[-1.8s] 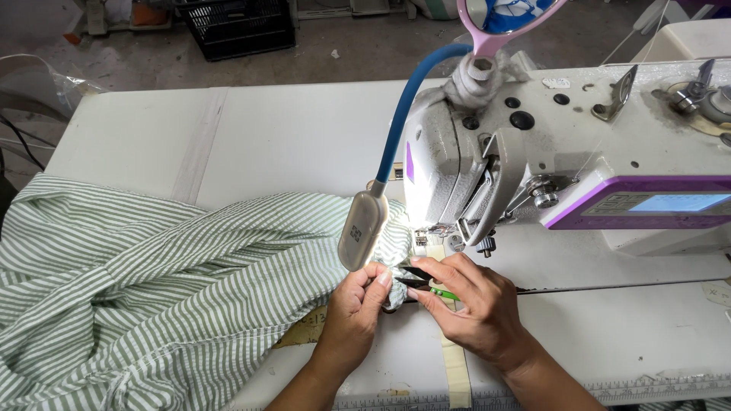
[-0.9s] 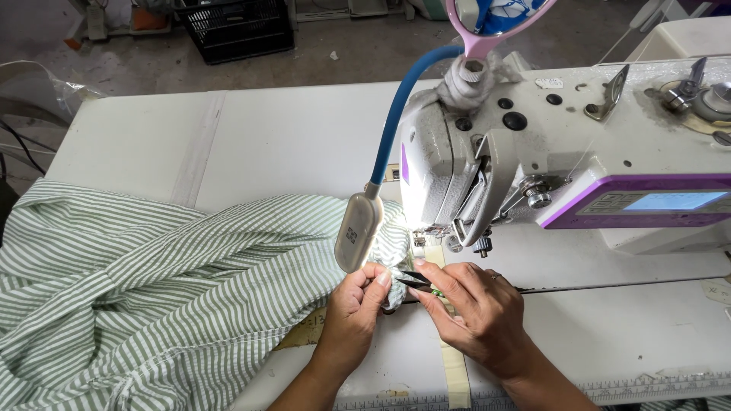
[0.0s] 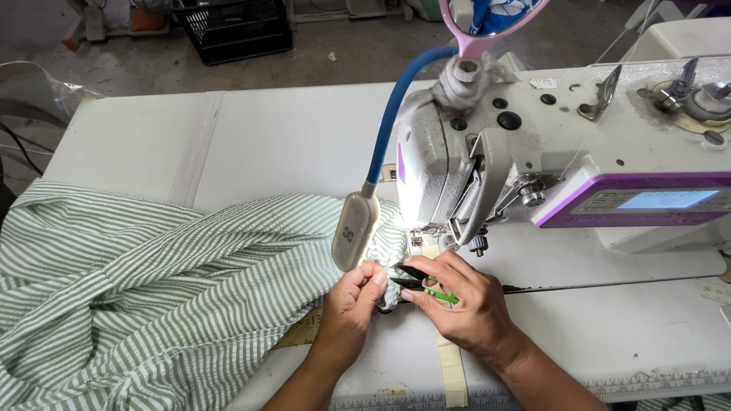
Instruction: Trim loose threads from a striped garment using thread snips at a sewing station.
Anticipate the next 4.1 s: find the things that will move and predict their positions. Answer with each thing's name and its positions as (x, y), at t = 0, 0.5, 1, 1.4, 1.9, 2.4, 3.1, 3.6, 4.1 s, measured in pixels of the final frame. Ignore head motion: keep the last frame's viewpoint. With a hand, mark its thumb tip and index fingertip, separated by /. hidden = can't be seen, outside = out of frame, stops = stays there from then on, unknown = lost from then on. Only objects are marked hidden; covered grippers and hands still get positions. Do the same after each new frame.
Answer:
right hand: (404, 290)/(408, 265) (403, 303)/(401, 270) (413, 281)/(420, 263) stops

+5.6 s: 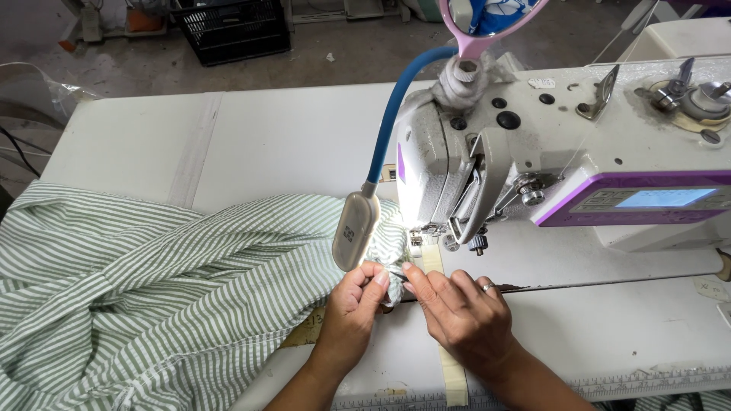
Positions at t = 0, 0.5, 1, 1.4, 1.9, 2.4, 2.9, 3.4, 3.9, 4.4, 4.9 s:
green thread snips: (409, 285) (425, 292) (432, 281) (429, 285) (411, 305) (410, 301) (429, 282) (430, 296) (419, 293) stops
right hand: (408, 282)/(407, 264) (404, 287)/(405, 279) (409, 274)/(408, 273) (409, 277)/(408, 269) (431, 298)/(402, 276) (426, 300)/(401, 279) (406, 279)/(406, 281) (410, 302)/(417, 276) (408, 294)/(413, 277) (410, 296)/(418, 280) (412, 298)/(420, 283)

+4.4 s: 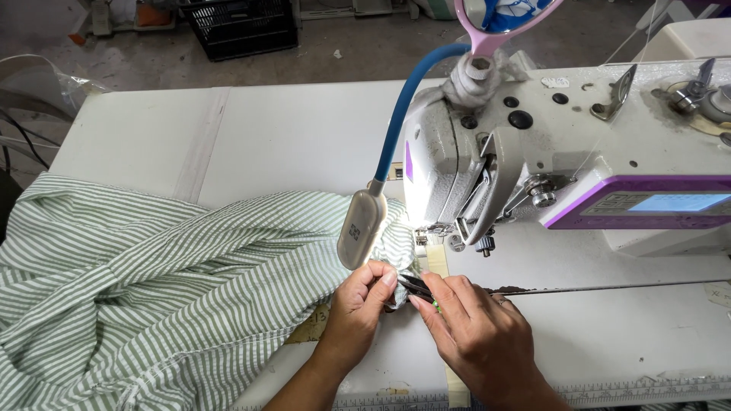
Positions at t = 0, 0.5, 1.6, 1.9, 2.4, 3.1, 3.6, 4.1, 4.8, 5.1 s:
green thread snips: (423, 290) (424, 293) (432, 281) (433, 283) (432, 281) (437, 280) (429, 285) (428, 286) (433, 286) (437, 288)
right hand: (418, 294)/(426, 278) (420, 296)/(428, 282) (411, 276)/(411, 283) (406, 281)/(409, 275) (411, 279)/(408, 282) (417, 290)/(431, 255) (423, 286)/(431, 266) (421, 287)/(428, 267) (410, 297)/(418, 267) (419, 291)/(429, 265)

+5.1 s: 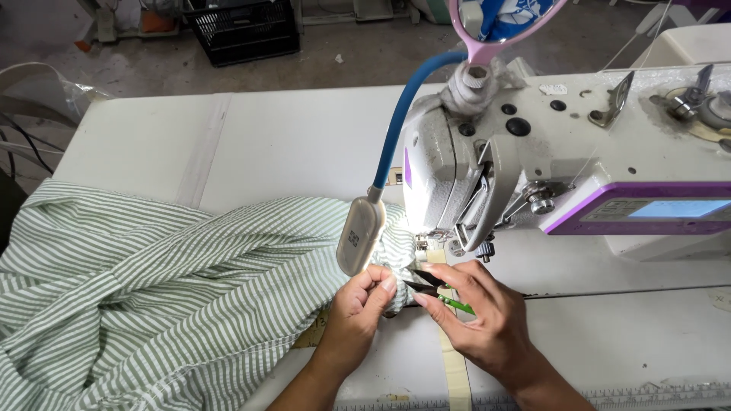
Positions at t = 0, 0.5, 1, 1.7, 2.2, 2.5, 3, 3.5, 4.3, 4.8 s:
green thread snips: (437, 291) (426, 287) (421, 287) (432, 287) (429, 288) (429, 289) (429, 289) (421, 287) (431, 287) (420, 290)
right hand: (420, 295)/(430, 269) (420, 290)/(427, 272) (420, 291)/(425, 272) (413, 304)/(414, 274) (420, 290)/(429, 272) (419, 291)/(428, 272) (419, 291)/(428, 272) (419, 291)/(426, 273) (412, 304)/(413, 275) (416, 292)/(422, 273)

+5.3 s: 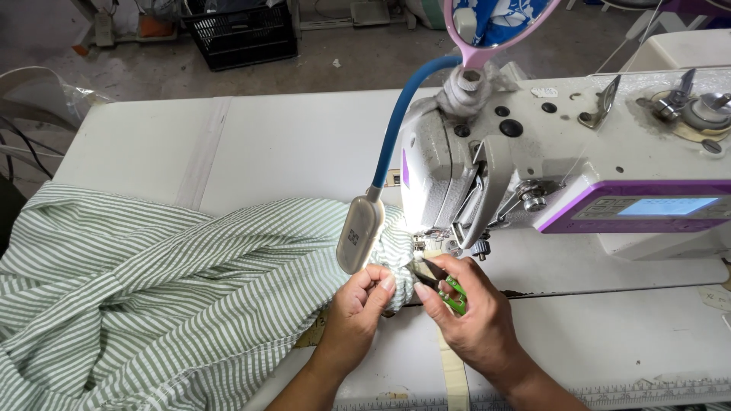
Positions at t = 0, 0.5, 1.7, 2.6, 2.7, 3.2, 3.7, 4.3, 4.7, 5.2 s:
green thread snips: (440, 284) (430, 284) (422, 282) (418, 282) (423, 284) (429, 283) (423, 285) (444, 289) (432, 282) (425, 285)
right hand: (423, 292)/(429, 265) (406, 282)/(411, 286) (414, 284)/(425, 266) (413, 286)/(421, 268) (411, 286)/(421, 267) (410, 295)/(411, 271) (408, 286)/(422, 266) (413, 298)/(422, 266) (408, 280)/(410, 285) (417, 286)/(426, 264)

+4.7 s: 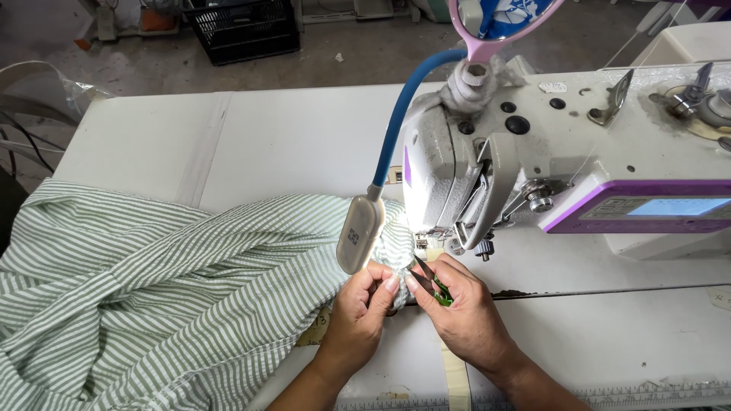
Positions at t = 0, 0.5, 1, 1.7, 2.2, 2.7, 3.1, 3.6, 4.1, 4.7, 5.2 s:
right hand: (410, 280)/(412, 285) (420, 286)/(429, 264) (423, 286)/(431, 266) (421, 286)/(429, 265) (420, 287)/(428, 267) (417, 288)/(424, 267) (418, 286)/(425, 265) (423, 294)/(431, 264) (412, 282)/(414, 281) (421, 291)/(429, 270) (421, 292)/(430, 271)

